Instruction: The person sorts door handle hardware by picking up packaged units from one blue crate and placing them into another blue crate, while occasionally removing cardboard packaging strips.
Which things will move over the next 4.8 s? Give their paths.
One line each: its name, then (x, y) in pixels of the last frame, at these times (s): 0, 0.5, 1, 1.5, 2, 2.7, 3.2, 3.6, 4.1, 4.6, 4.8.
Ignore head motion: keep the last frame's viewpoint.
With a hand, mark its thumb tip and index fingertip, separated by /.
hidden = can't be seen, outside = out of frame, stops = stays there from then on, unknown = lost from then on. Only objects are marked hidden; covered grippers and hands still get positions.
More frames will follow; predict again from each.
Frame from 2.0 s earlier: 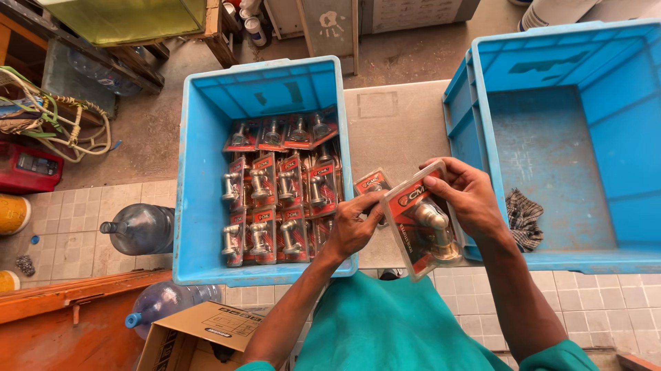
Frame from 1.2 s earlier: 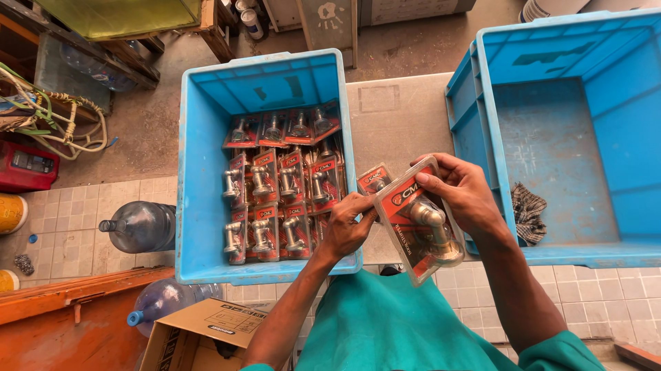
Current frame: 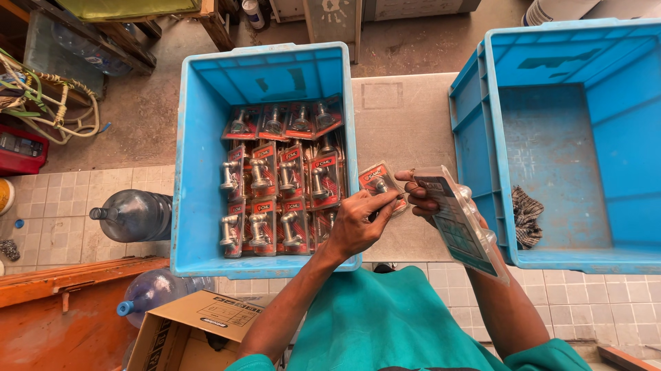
red carded door stopper blister pack: (460, 224) (454, 220) (454, 218) (455, 219) (453, 220) (451, 219) (451, 219) (450, 219) (449, 222) (429, 225) (421, 225)
left hand: (396, 200)/(405, 193) (399, 200)/(405, 196) (403, 202)/(406, 193) (405, 201)/(407, 186) (403, 202)/(406, 185) (400, 201)/(402, 185) (400, 200)/(402, 186) (400, 199)/(400, 185) (399, 200)/(398, 184) (403, 203)/(397, 215) (408, 204)/(406, 213)
right hand: (468, 196)/(399, 174) (421, 176)/(401, 184) (418, 174)/(412, 186) (420, 176)/(419, 188) (423, 176)/(419, 189) (422, 174)/(407, 182) (420, 171)/(414, 183) (418, 170)/(416, 186) (446, 184)/(393, 172) (418, 183)/(409, 167) (416, 186)/(413, 165)

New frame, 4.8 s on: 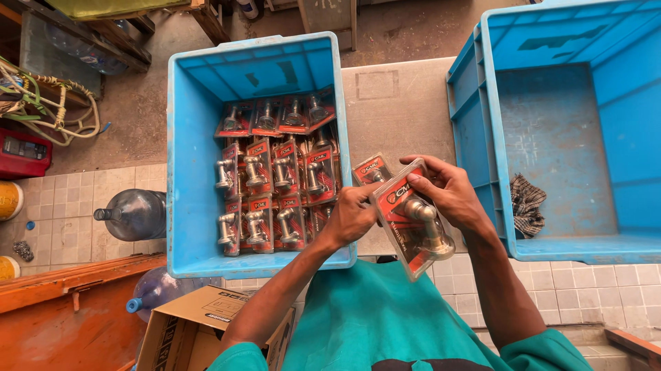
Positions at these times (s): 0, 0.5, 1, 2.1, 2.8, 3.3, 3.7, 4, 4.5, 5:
red carded door stopper blister pack: (413, 218) (411, 221) (425, 222) (439, 222) (400, 213) (404, 214) (410, 208) (412, 205) (424, 196) (415, 204)
left hand: (399, 198)/(397, 208) (394, 197)/(394, 188) (397, 186)/(400, 185) (403, 184)/(408, 183) (396, 190)/(395, 178) (395, 193)/(391, 159) (381, 172)/(396, 155) (400, 185)/(413, 164) (400, 186)/(426, 173) (408, 192)/(425, 175)
right hand: (408, 178)/(404, 157) (409, 178)/(408, 158) (406, 177)/(394, 168) (406, 184)/(389, 179) (407, 173)/(409, 151) (400, 192)/(397, 180) (407, 179)/(409, 174) (411, 176)/(412, 172) (426, 177)/(427, 179) (426, 186)/(423, 189)

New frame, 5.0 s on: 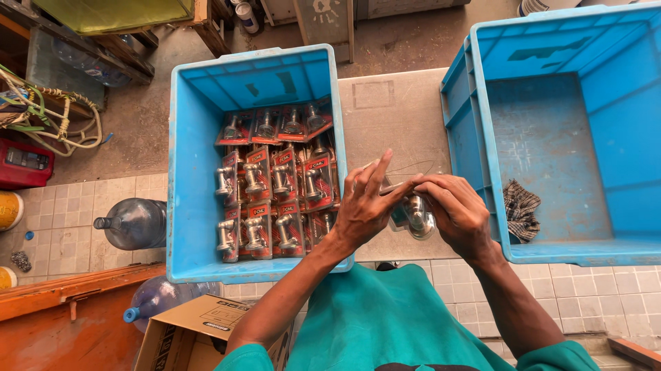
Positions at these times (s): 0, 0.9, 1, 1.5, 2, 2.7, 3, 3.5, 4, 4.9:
red carded door stopper blister pack: (410, 206) (389, 219) (385, 218) (320, 220) (319, 224) (319, 229) stops
red carded door stopper blister pack: (255, 233) (255, 233) (255, 233) (255, 233) (255, 233) (259, 197) (359, 158) (460, 191) (416, 240) (431, 241)
thin metal pick tool: hidden hidden hidden hidden hidden hidden (339, 207) (409, 191) (401, 192) (387, 193)
left hand: (403, 194)/(419, 178) (399, 217)/(403, 202) (401, 221)/(392, 217) (311, 222)/(311, 222) (281, 238)/(282, 240) (285, 227)/(288, 225) (333, 214)/(337, 211) (395, 202)/(400, 198) (387, 206)/(392, 201) (379, 201)/(384, 200)
right hand: (419, 187)/(417, 190) (378, 219)/(378, 222) (378, 214)/(377, 215) (307, 218)/(304, 221) (271, 222)/(278, 217) (271, 189)/(276, 184) (380, 137)/(384, 129) (478, 154)/(471, 148) (395, 209)/(391, 199) (427, 204)/(418, 185)

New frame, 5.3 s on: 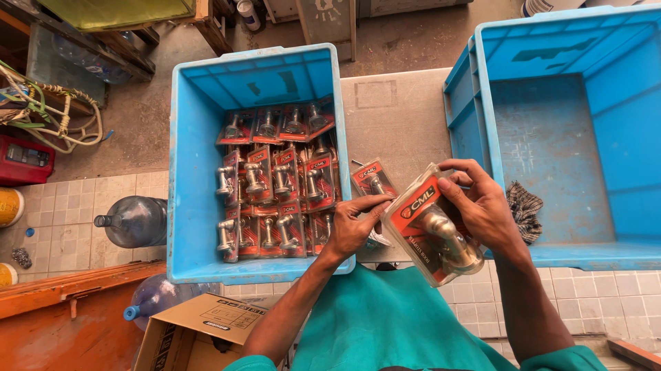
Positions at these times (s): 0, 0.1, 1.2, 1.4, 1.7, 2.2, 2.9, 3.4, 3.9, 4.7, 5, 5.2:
red carded door stopper blister pack: (434, 227) (433, 225) (426, 222) (425, 222) (423, 227) (417, 232) (413, 232) (411, 233) (410, 233) (416, 234) (426, 241) (428, 244)
left hand: (388, 205)/(395, 200) (387, 208)/(395, 202) (385, 209)/(393, 203) (385, 210)/(393, 204) (391, 211)/(397, 201) (392, 217)/(395, 202) (392, 222)/(394, 204) (395, 222)/(394, 207) (391, 219)/(389, 214) (387, 214)/(387, 193) (388, 213)/(398, 204) (388, 220)/(401, 211)
right hand: (443, 183)/(439, 164) (443, 178)/(439, 161) (435, 178)/(433, 160) (435, 177)/(432, 161) (428, 184)/(425, 167) (419, 189)/(415, 173) (418, 192)/(415, 176) (415, 193)/(418, 178) (414, 193)/(417, 178) (412, 196)/(415, 181) (413, 204)/(417, 189) (411, 211)/(402, 205)

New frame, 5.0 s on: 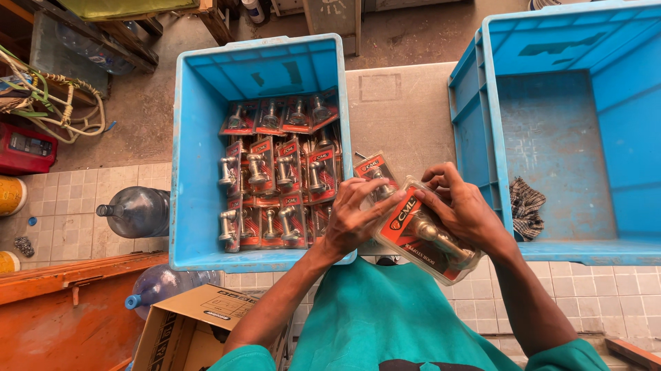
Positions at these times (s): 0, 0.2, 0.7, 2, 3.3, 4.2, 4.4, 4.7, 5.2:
red carded door stopper blister pack: (429, 232) (430, 235) (434, 231) (413, 219) (266, 220) stops
red carded door stopper blister pack: (291, 223) (291, 223) (291, 223) (291, 223) (283, 228) (286, 181) (304, 175) (335, 183) (364, 218)
thin metal pick tool: hidden hidden hidden (416, 200) hidden (374, 181) (386, 177) (398, 173) (411, 170)
left hand: (392, 202)/(402, 193) (392, 209)/(405, 199) (398, 218)/(408, 216) (406, 221)/(402, 209) (297, 217)/(310, 214) (300, 172)/(308, 168) (322, 168)/(331, 147) (342, 171)/(357, 154) (331, 276)/(365, 210)
right hand: (417, 194)/(421, 179) (414, 201)/(406, 194) (425, 225)/(408, 214) (422, 195)/(429, 196) (330, 220)/(323, 221) (362, 193)/(355, 191) (365, 196)/(357, 193) (387, 193)/(380, 191) (411, 189)/(404, 188)

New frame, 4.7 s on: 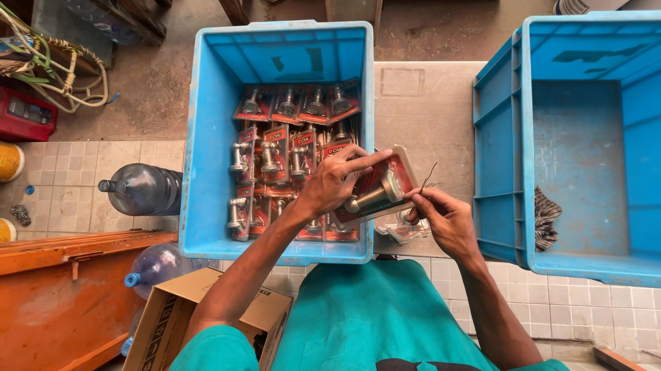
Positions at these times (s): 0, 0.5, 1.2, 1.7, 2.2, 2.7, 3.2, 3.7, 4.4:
red carded door stopper blister pack: (374, 188) (400, 225) (402, 233) (376, 166) (393, 164) (383, 165) (381, 167) (374, 170) (341, 184)
left hand: (368, 170)/(387, 155) (355, 280)/(393, 214) (404, 250)/(425, 251) (386, 176)/(403, 169) (399, 173)/(415, 164) (394, 175)/(409, 166) (393, 177)/(410, 168) (388, 179)/(406, 171) (359, 186)/(375, 174)
right hand: (414, 197)/(407, 194) (436, 194)/(429, 193) (434, 182)/(428, 185) (429, 199)/(424, 189) (415, 191)/(407, 189) (415, 189)/(406, 186) (414, 190)/(404, 185) (416, 188)/(406, 179) (397, 191)/(387, 187)

